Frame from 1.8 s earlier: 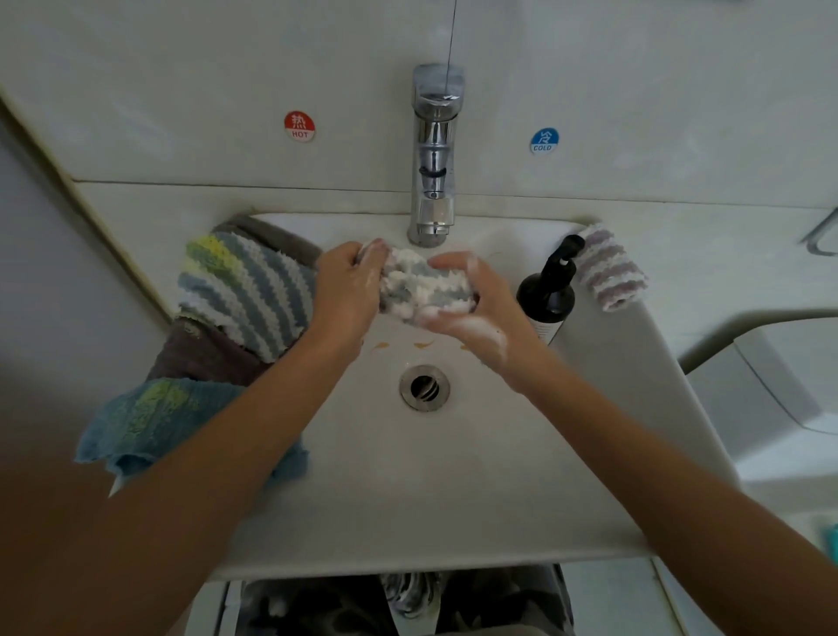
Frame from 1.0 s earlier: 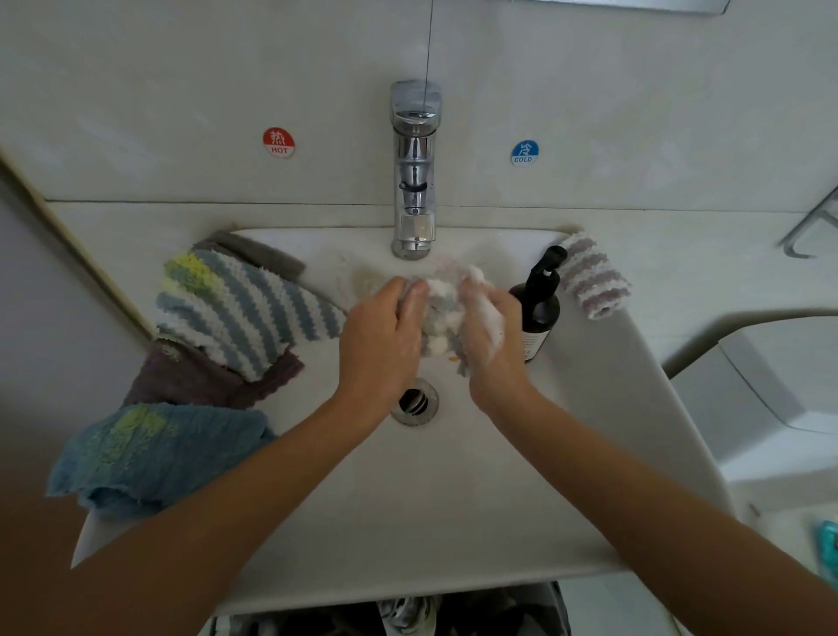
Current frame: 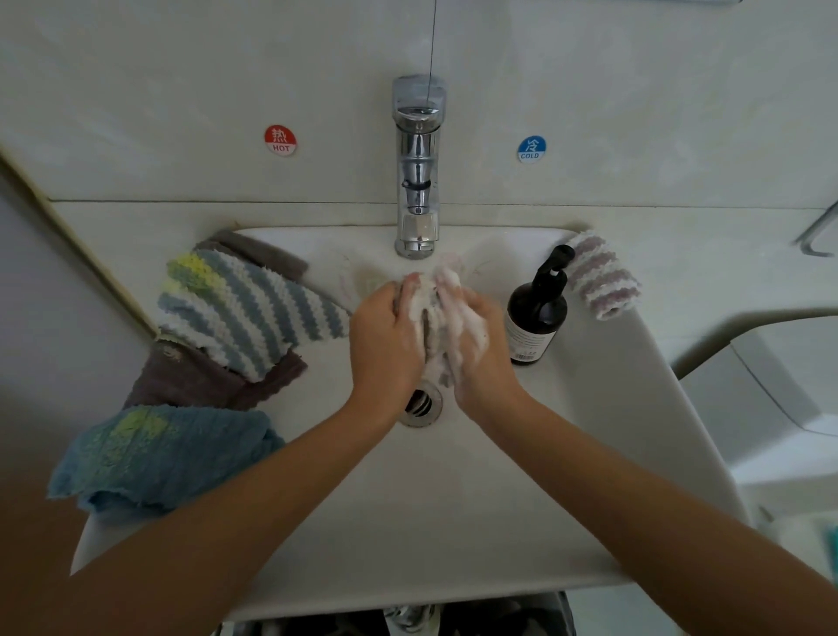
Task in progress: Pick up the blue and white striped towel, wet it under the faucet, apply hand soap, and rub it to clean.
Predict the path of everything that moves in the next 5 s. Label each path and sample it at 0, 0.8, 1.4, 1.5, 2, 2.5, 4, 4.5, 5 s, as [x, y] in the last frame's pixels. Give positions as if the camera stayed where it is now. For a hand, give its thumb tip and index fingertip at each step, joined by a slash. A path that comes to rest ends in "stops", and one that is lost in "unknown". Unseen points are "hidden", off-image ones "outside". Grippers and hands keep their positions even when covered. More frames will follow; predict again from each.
blue and white striped towel: [432, 325] [441, 309] [422, 325] [437, 336] [452, 328] [460, 320] [454, 331] [403, 321] [411, 315]
left hand: [404, 272]/[420, 317] [408, 274]/[416, 293] [395, 267]/[410, 309] [425, 294]/[435, 340] [435, 284]/[445, 331] [480, 313]/[460, 315] [436, 295]/[440, 330] unknown
right hand: [434, 280]/[419, 311] [470, 276]/[462, 298] [431, 291]/[418, 329] [439, 284]/[441, 320] [456, 280]/[468, 321] [460, 257]/[471, 299] unknown

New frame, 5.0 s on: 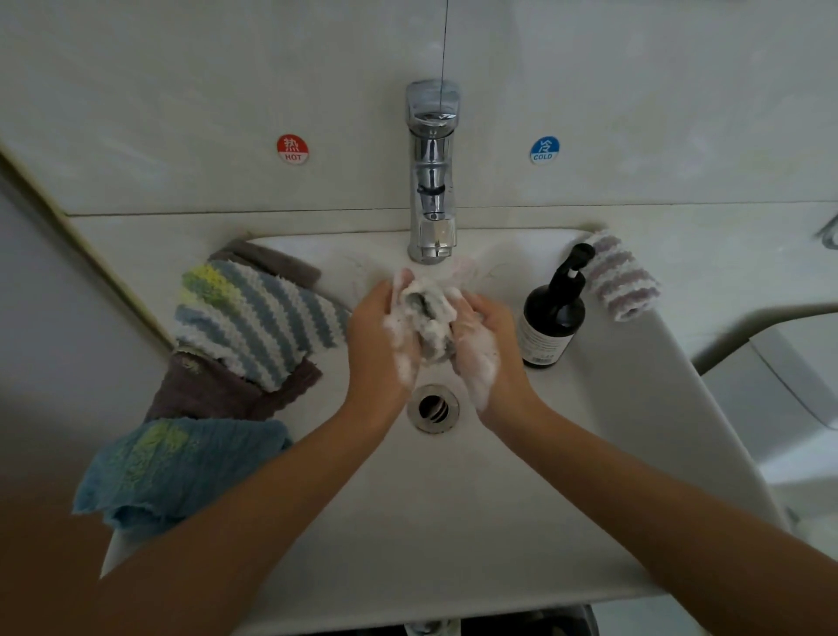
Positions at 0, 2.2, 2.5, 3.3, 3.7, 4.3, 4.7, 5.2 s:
blue and white striped towel: [429, 321] [442, 354] [450, 358] [443, 384] [441, 380] [449, 351] [433, 353] [436, 336]
left hand: [410, 280]/[431, 296] [435, 295]/[433, 302] [442, 287]/[451, 318] [429, 305]/[445, 323] [421, 290]/[440, 342] [437, 293]/[438, 330] [421, 287]/[430, 323] [421, 289]/[432, 303]
right hand: [442, 293]/[429, 318] [412, 76]/[429, 69] [458, 234]/[466, 217] [447, 299]/[435, 322] [435, 297]/[423, 337] [471, 290]/[446, 286] [434, 282]/[408, 304] [437, 290]/[432, 290]

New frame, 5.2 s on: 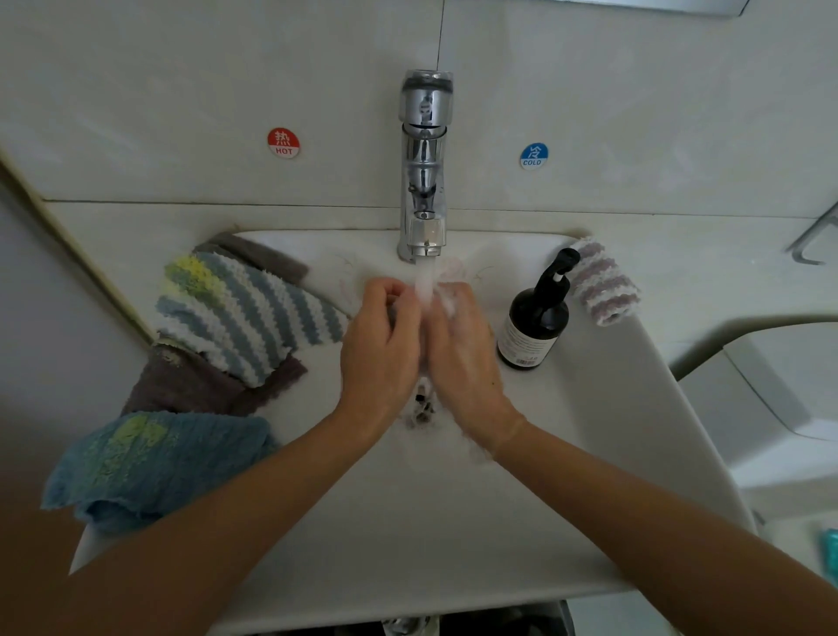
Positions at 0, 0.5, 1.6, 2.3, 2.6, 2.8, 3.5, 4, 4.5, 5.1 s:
blue and white striped towel: [423, 334] [445, 329] [443, 324] [441, 305] [444, 304] [447, 310] [423, 329] [431, 345] [435, 318] [435, 343]
left hand: [409, 287]/[420, 301] [435, 297]/[436, 320] [420, 298]/[426, 303] [449, 324]/[432, 288] [467, 325]/[440, 285] [438, 295]/[436, 290] [416, 293]/[411, 287] [414, 288]/[420, 337] [421, 286]/[419, 300] [418, 293]/[427, 332]
right hand: [425, 289]/[420, 289] [458, 276]/[443, 285] [450, 286]/[448, 273] [404, 297]/[424, 270] [440, 303]/[441, 276] [447, 314]/[439, 279] [429, 287]/[416, 290] [437, 289]/[421, 327] [436, 302]/[436, 281] [428, 284]/[419, 318]

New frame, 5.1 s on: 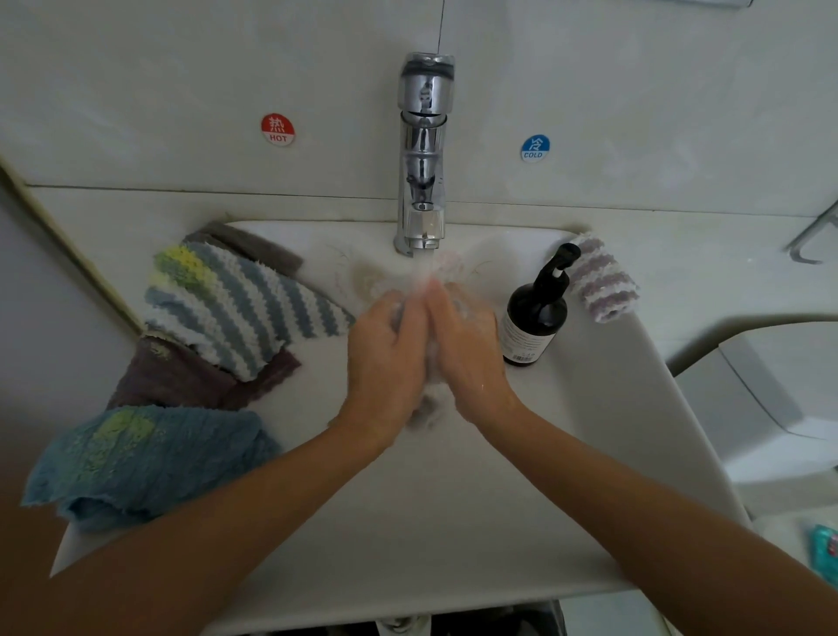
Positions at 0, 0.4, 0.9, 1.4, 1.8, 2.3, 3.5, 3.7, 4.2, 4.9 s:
blue and white striped towel: [431, 338] [434, 332] [428, 318] [425, 340] [418, 313] [417, 306] [427, 319] [424, 309] [437, 333] [423, 298]
left hand: [414, 287]/[423, 327] [426, 286]/[434, 294] [423, 292]/[422, 288] [400, 274]/[418, 307] [396, 267]/[405, 287] [400, 275]/[404, 280] [423, 278]/[427, 286] [416, 303]/[413, 276] [432, 282]/[455, 298] [409, 304]/[405, 271]
right hand: [424, 278]/[415, 313] [431, 277]/[430, 303] [426, 286]/[421, 301] [423, 281]/[410, 327] [415, 323]/[410, 306] [411, 307]/[408, 288] [437, 283]/[426, 296] [432, 278]/[431, 268] [439, 274]/[419, 307] [431, 287]/[423, 276]

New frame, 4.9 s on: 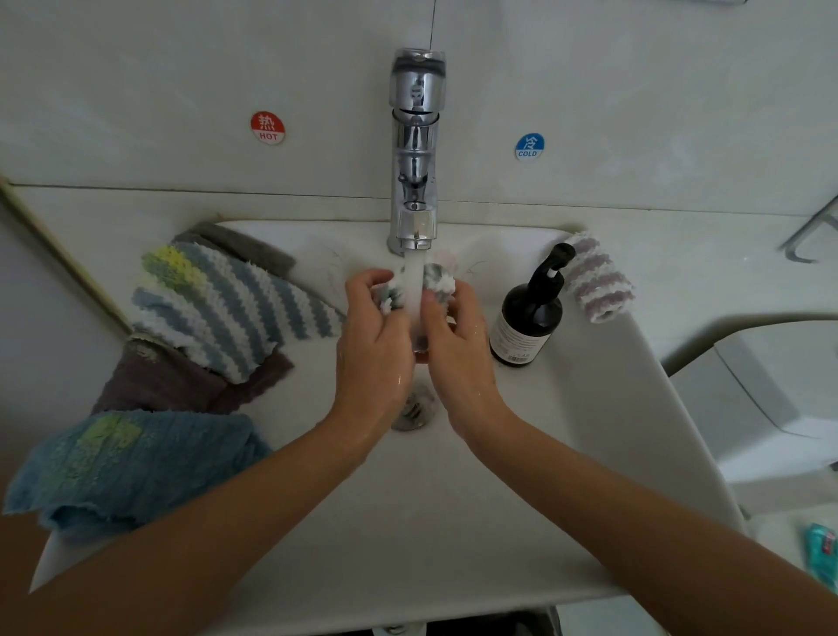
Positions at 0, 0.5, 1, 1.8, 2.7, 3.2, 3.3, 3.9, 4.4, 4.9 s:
blue and white striped towel: [416, 299] [419, 306] [427, 296] [427, 311] [421, 317] [430, 345] [427, 349] [418, 316] [414, 343] [421, 315]
left hand: [403, 305]/[398, 272] [412, 282]/[434, 308] [410, 285]/[418, 291] [420, 296]/[426, 297] [420, 304]/[413, 291] [420, 289]/[432, 323] [423, 283]/[426, 322] [401, 277]/[401, 277] [393, 279]/[423, 316] [415, 288]/[408, 288]
right hand: [425, 287]/[416, 276] [422, 283]/[401, 315] [425, 288]/[412, 286] [430, 280]/[416, 299] [418, 287]/[403, 302] [429, 277]/[405, 318] [431, 275]/[406, 318] [420, 308]/[405, 282] [399, 282]/[389, 324] [435, 291]/[418, 296]

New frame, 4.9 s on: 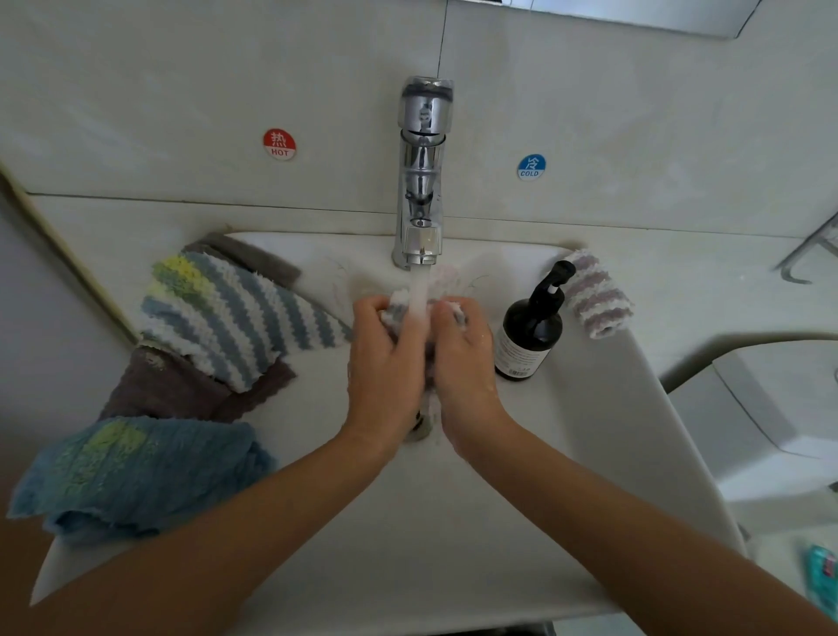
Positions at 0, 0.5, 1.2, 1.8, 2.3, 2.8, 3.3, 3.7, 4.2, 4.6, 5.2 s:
blue and white striped towel: [424, 328] [417, 338] [418, 330] [407, 326] [428, 351] [430, 365] [435, 366] [427, 355] [427, 348] [421, 357] hidden
left hand: [420, 302]/[412, 301] [398, 296]/[413, 306] [417, 305]/[410, 312] [420, 295]/[390, 273] [412, 310]/[430, 323] [418, 310]/[441, 343] [424, 308]/[422, 345] [400, 297]/[396, 333] [412, 279]/[405, 326] [413, 296]/[419, 336] [414, 303]/[434, 350]
right hand: [438, 304]/[422, 309] [411, 295]/[397, 316] [427, 308]/[405, 321] [422, 292]/[400, 311] [430, 301]/[423, 319] [434, 299]/[407, 336] [462, 236]/[447, 248] [443, 112]/[441, 66] [419, 220]/[447, 127] [404, 323]/[406, 282] [429, 304]/[405, 341]

